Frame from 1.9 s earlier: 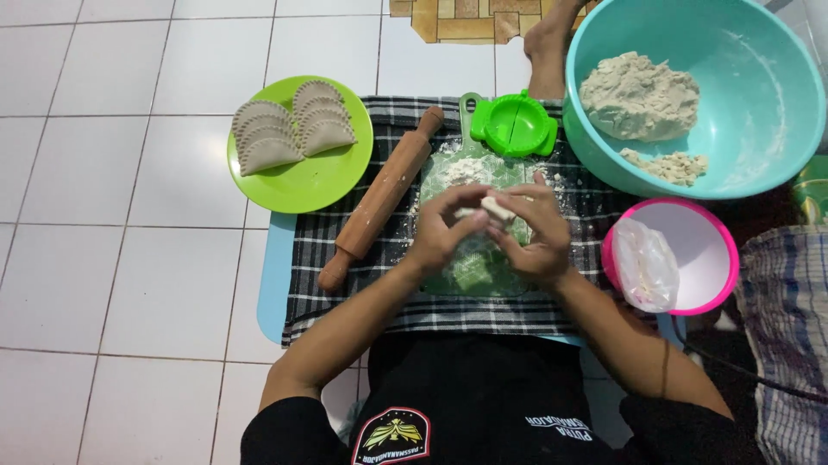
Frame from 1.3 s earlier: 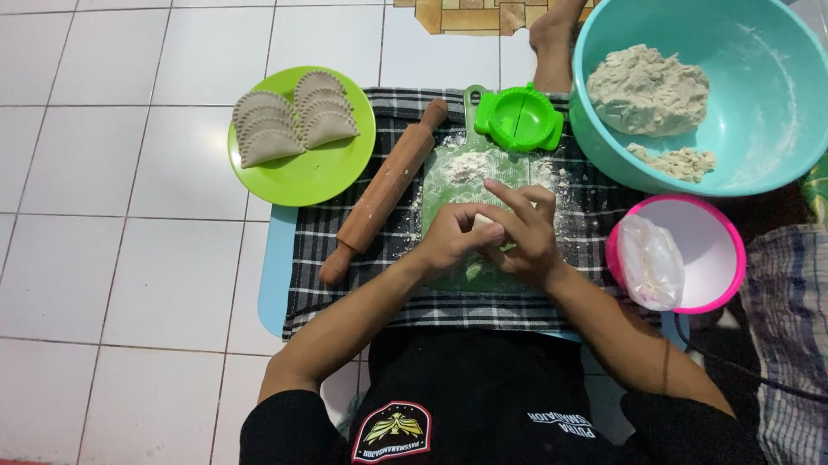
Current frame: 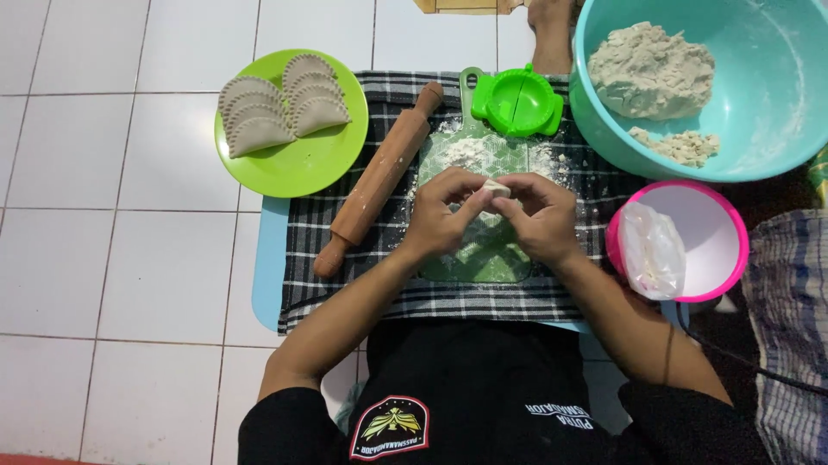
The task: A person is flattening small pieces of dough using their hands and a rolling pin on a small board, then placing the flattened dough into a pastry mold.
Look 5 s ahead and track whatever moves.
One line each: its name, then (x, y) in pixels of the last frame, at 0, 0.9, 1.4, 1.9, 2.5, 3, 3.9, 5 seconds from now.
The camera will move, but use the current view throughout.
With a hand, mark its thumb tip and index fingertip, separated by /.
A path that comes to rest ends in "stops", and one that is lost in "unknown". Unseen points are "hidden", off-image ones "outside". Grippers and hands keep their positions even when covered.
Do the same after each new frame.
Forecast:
small piece of dough: (494, 190) (496, 196) (493, 197) (491, 208) (494, 196) (490, 208) (496, 206) (499, 202)
right hand: (486, 200)/(492, 179) (494, 203)/(501, 206) (493, 198)/(493, 185) (497, 197)/(493, 194) (495, 198)/(494, 199) (488, 200)/(485, 207) (505, 193)/(503, 192) (490, 209)/(496, 217)

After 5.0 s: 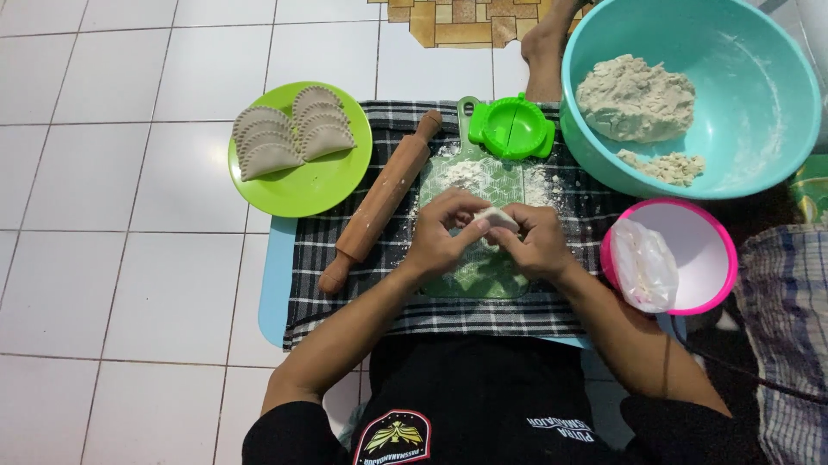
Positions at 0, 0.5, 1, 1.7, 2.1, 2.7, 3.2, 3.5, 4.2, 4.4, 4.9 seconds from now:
small piece of dough: (495, 220) (489, 220) (486, 221) (487, 227) (485, 233) (483, 228) (482, 227) (486, 229) (485, 212) (485, 221) (475, 215)
left hand: (488, 221)/(488, 205) (479, 214)/(479, 212) (482, 214)/(482, 212) (483, 215)/(485, 222) (480, 214)/(482, 226) (479, 209)/(481, 209) (481, 211)/(477, 227) (485, 219)/(476, 232) (485, 215)/(479, 211) (487, 226)/(479, 223) (481, 211)/(474, 211)

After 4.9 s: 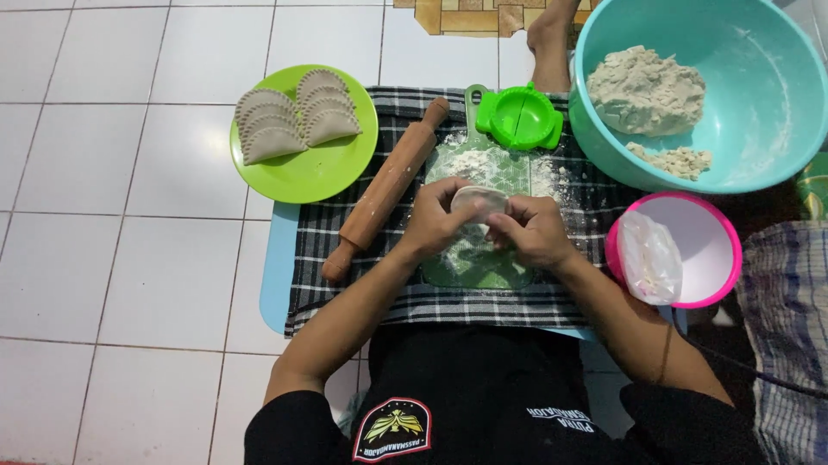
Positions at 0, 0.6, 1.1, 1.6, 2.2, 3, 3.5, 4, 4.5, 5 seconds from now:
small piece of dough: (479, 204) (480, 199) (440, 175) (438, 177) (439, 178) (444, 182) (452, 180) (461, 187) (471, 202) (490, 203)
left hand: (485, 200)/(478, 200) (482, 188)/(478, 188) (437, 162)/(436, 163) (439, 165)/(436, 168) (444, 166)/(439, 168) (449, 169)/(444, 170) (470, 179)/(447, 150) (475, 186)/(457, 158) (483, 201)/(469, 164) (482, 205)/(474, 213)
right hand: (489, 215)/(495, 232) (522, 173)/(491, 187) (481, 180)/(480, 155) (468, 171)/(467, 167) (483, 206)/(479, 205) (473, 238)/(472, 207) (453, 258)/(452, 235) (466, 259)/(465, 238) (486, 203)/(479, 193) (502, 195)/(505, 203)

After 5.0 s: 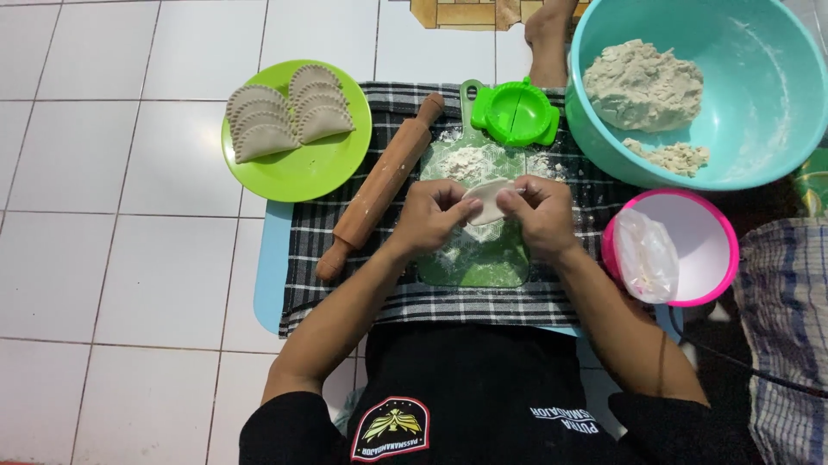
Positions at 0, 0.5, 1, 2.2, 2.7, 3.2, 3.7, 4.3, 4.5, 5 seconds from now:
small piece of dough: (488, 201) (485, 212) (484, 207) (481, 222) (485, 225) (480, 225) (480, 225) (481, 224) (478, 223) (468, 218)
left hand: (479, 203)/(472, 211) (479, 194)/(476, 209) (491, 210)/(483, 197) (480, 214)/(479, 201) (487, 248)/(485, 240) (468, 195)/(471, 192) (472, 233)/(471, 215) (452, 216)/(444, 198) (414, 206)/(398, 181) (406, 188)/(371, 180)
right hand: (499, 193)/(502, 201) (493, 201)/(501, 225) (506, 192)/(505, 223) (493, 198)/(497, 197) (488, 175)/(486, 168) (478, 185)/(481, 183) (494, 197)/(487, 184) (473, 267)/(485, 232) (457, 261)/(464, 229) (481, 240)/(469, 217)

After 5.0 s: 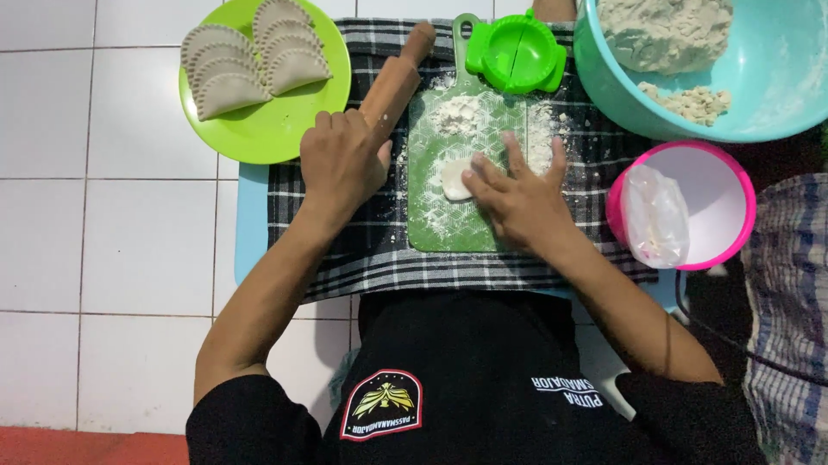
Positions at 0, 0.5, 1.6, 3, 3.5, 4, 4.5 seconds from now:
wooden rolling pin: (369, 124) (446, 154) (448, 169) (456, 181) (451, 156) (454, 179) (452, 190)
left hand: (393, 144)/(353, 136) (440, 176)/(447, 123) (475, 181)/(424, 122) (486, 225)/(434, 140) (465, 159)/(425, 92) (478, 234)/(443, 143) (472, 259)/(431, 160)
right hand: (476, 201)/(463, 176) (502, 128)/(503, 112) (503, 140)/(516, 106) (504, 154)/(523, 110) (486, 101)/(523, 59) (505, 156)/(535, 114) (503, 189)/(527, 145)

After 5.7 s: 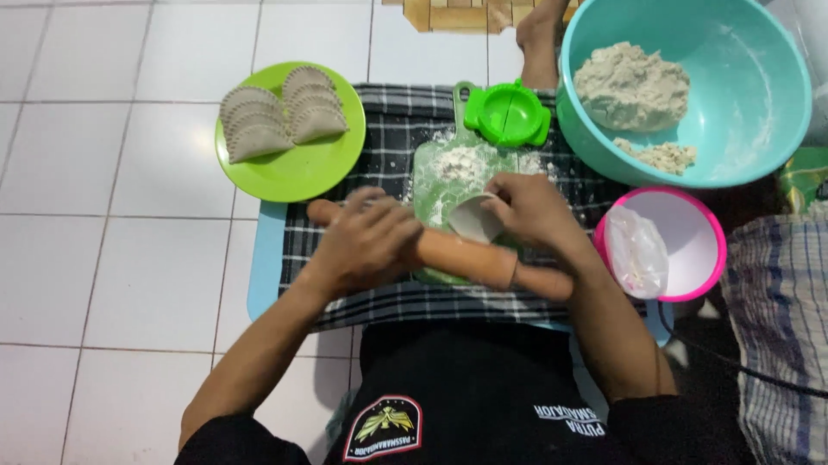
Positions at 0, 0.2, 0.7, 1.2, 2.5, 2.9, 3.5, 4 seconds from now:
wooden rolling pin: (437, 249) (440, 192) (447, 189) (455, 207) (459, 209) (454, 202) (452, 220) (458, 235)
left hand: (423, 250)/(420, 222) (415, 215)/(396, 176) (438, 212)/(426, 172) (480, 238)/(438, 179) (468, 225)/(434, 165) (465, 227)/(433, 158) (463, 266)/(430, 186) (472, 311)/(437, 219)
right hand: (489, 204)/(488, 201) (484, 206)/(490, 196) (521, 178)/(521, 177) (510, 190)/(518, 168) (498, 183)/(528, 149) (498, 174)/(522, 139) (492, 204)/(515, 168) (499, 235)/(523, 194)

